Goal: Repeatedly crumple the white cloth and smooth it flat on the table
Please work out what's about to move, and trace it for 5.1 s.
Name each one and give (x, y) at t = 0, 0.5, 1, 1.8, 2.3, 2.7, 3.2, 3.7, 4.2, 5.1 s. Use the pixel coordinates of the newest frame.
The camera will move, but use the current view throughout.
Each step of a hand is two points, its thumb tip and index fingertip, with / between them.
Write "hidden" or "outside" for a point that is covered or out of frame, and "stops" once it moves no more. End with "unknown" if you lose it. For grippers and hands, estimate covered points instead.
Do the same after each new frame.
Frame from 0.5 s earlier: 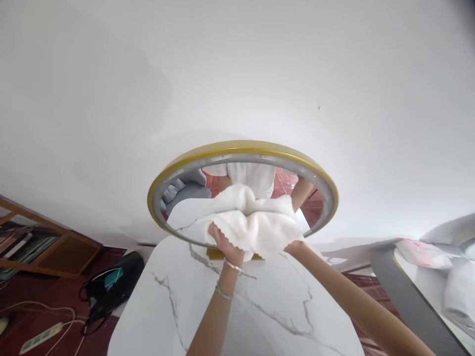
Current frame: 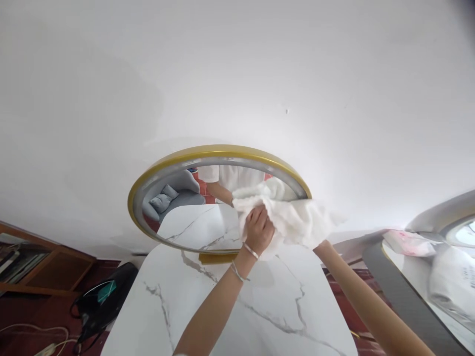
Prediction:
white cloth: (289, 222) (277, 278) (278, 288) (273, 284) (276, 289) (276, 288) (278, 295) (282, 301) (279, 308) outside
left hand: (267, 221)/(272, 227) (260, 283)/(265, 285) (257, 296)/(264, 294) (258, 298)/(264, 297) (259, 298)/(264, 297) (259, 299)/(265, 297) (256, 286)/(262, 273) (251, 284)/(252, 285) (239, 278)/(237, 279) outside/(221, 353)

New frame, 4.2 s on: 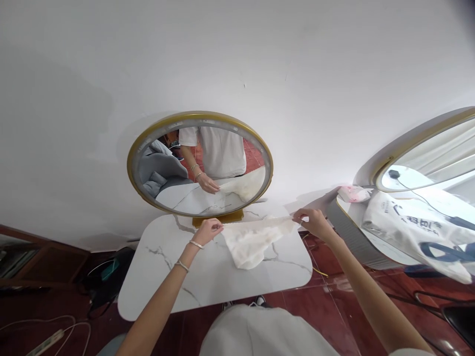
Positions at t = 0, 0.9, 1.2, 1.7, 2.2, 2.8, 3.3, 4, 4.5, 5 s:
white cloth: (254, 240) (259, 247) (269, 261) (267, 267) (270, 266) (270, 255) (265, 243) (265, 234) (277, 252) (277, 259)
left hand: (224, 227)/(223, 230) (211, 242)/(207, 242) (220, 222)/(217, 218) (251, 257)/(253, 246) (260, 246)/(262, 234) (241, 228)/(243, 226) (250, 217)/(244, 210) (259, 211)/(253, 203) (273, 239)/(270, 225) (277, 263)/(274, 244)
right hand: (293, 218)/(295, 221) (325, 231)/(321, 231) (314, 216)/(311, 215) (281, 244)/(278, 240) (273, 241)/(271, 229) (270, 229)/(267, 219) (264, 219)/(262, 211) (264, 212)/(264, 203) (277, 232)/(276, 220) (284, 263)/(280, 247)

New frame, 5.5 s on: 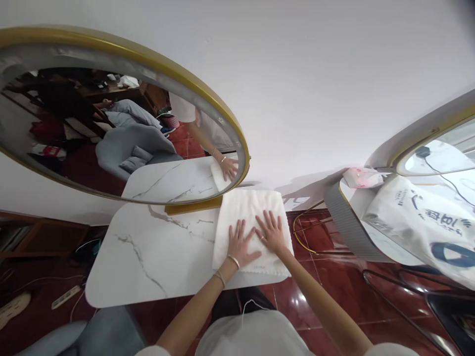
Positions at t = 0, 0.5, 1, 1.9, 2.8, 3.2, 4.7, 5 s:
white cloth: (252, 230) (233, 255) (261, 249) (218, 256) (189, 251) (202, 250) (209, 249) (175, 248)
left hand: (261, 254)/(256, 229) (240, 280)/(235, 257) (257, 251)/(257, 242) (182, 224)/(185, 222) (176, 222)/(174, 210) (198, 222)/(194, 209) (202, 242)/(198, 227) (170, 243)/(167, 229)
right hand: (258, 231)/(257, 217) (239, 259)/(235, 243) (265, 254)/(263, 240) (237, 218)/(231, 216) (181, 226)/(183, 210) (199, 229)/(198, 214) (216, 234)/(221, 219) (183, 234)/(184, 220)

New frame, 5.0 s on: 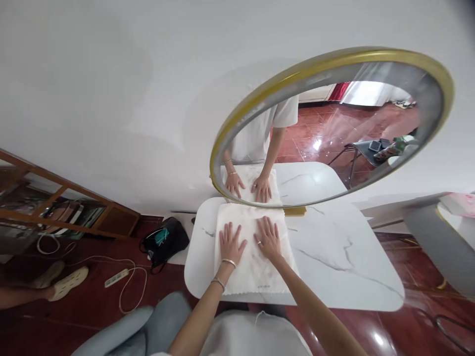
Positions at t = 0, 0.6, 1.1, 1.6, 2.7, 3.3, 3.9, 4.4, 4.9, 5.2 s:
white cloth: (252, 247) (230, 231) (218, 239) (223, 265) (242, 255) (225, 256) (281, 260) (309, 268) (283, 254) (328, 259)
left hand: (245, 241)/(241, 227) (227, 206)/(225, 197) (210, 217)/(206, 207) (217, 286)/(214, 262) (233, 252)/(234, 237) (212, 237)/(213, 225) (266, 246)/(263, 230) (299, 266)/(297, 249) (276, 261)/(276, 248) (327, 276)/(317, 253)
right hand: (258, 235)/(260, 220) (232, 210)/(237, 202) (215, 218)/(218, 205) (228, 255)/(229, 238) (243, 250)/(249, 233) (218, 237)/(223, 223) (280, 249)/(279, 234) (307, 262)/(311, 245) (288, 258)/(284, 248) (326, 263)/(325, 249)

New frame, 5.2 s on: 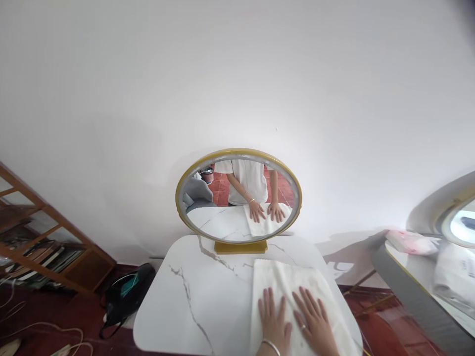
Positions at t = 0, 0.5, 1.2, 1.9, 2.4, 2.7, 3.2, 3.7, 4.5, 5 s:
white cloth: (295, 307) (280, 318) (267, 319) (268, 323) (265, 323) (270, 319) (271, 238) (255, 186) (239, 182) (260, 191)
left hand: (293, 328)/(284, 299) (270, 332)/(269, 308) (241, 278)/(246, 274) (239, 275)/(239, 280) (237, 273)/(233, 279) (234, 271)/(229, 276) (227, 204)/(229, 201) (239, 155)/(244, 149) (238, 153)/(238, 153) (302, 179)/(294, 174)
right hand: (296, 315)/(292, 295) (283, 310)/(281, 294) (264, 283)/(257, 268) (268, 284)/(269, 284) (298, 291)/(302, 295) (307, 282)/(309, 286) (317, 207)/(314, 206) (278, 174)/(281, 162) (242, 155)/(241, 149) (298, 189)/(301, 180)

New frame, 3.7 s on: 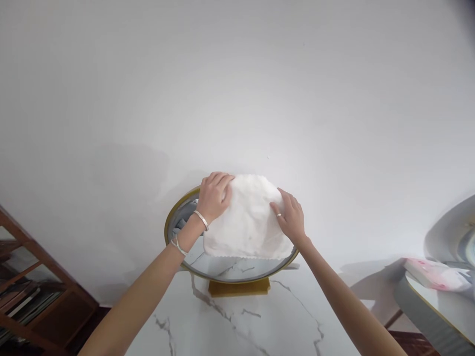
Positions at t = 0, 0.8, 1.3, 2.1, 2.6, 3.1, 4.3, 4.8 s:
white cloth: (249, 218) (231, 214) (256, 220) (253, 277) (270, 242) (256, 228) (257, 204) (252, 232)
left hand: (230, 185)/(235, 179) (229, 183)/(230, 182) (299, 207)/(290, 201) unknown
right hand: (273, 203)/(276, 190) (234, 185)/(233, 178) (297, 217)/(299, 207) (271, 282)/(261, 273) (279, 246)/(271, 239) (270, 226)/(263, 218) (276, 218)/(276, 206) (259, 255)/(257, 241)

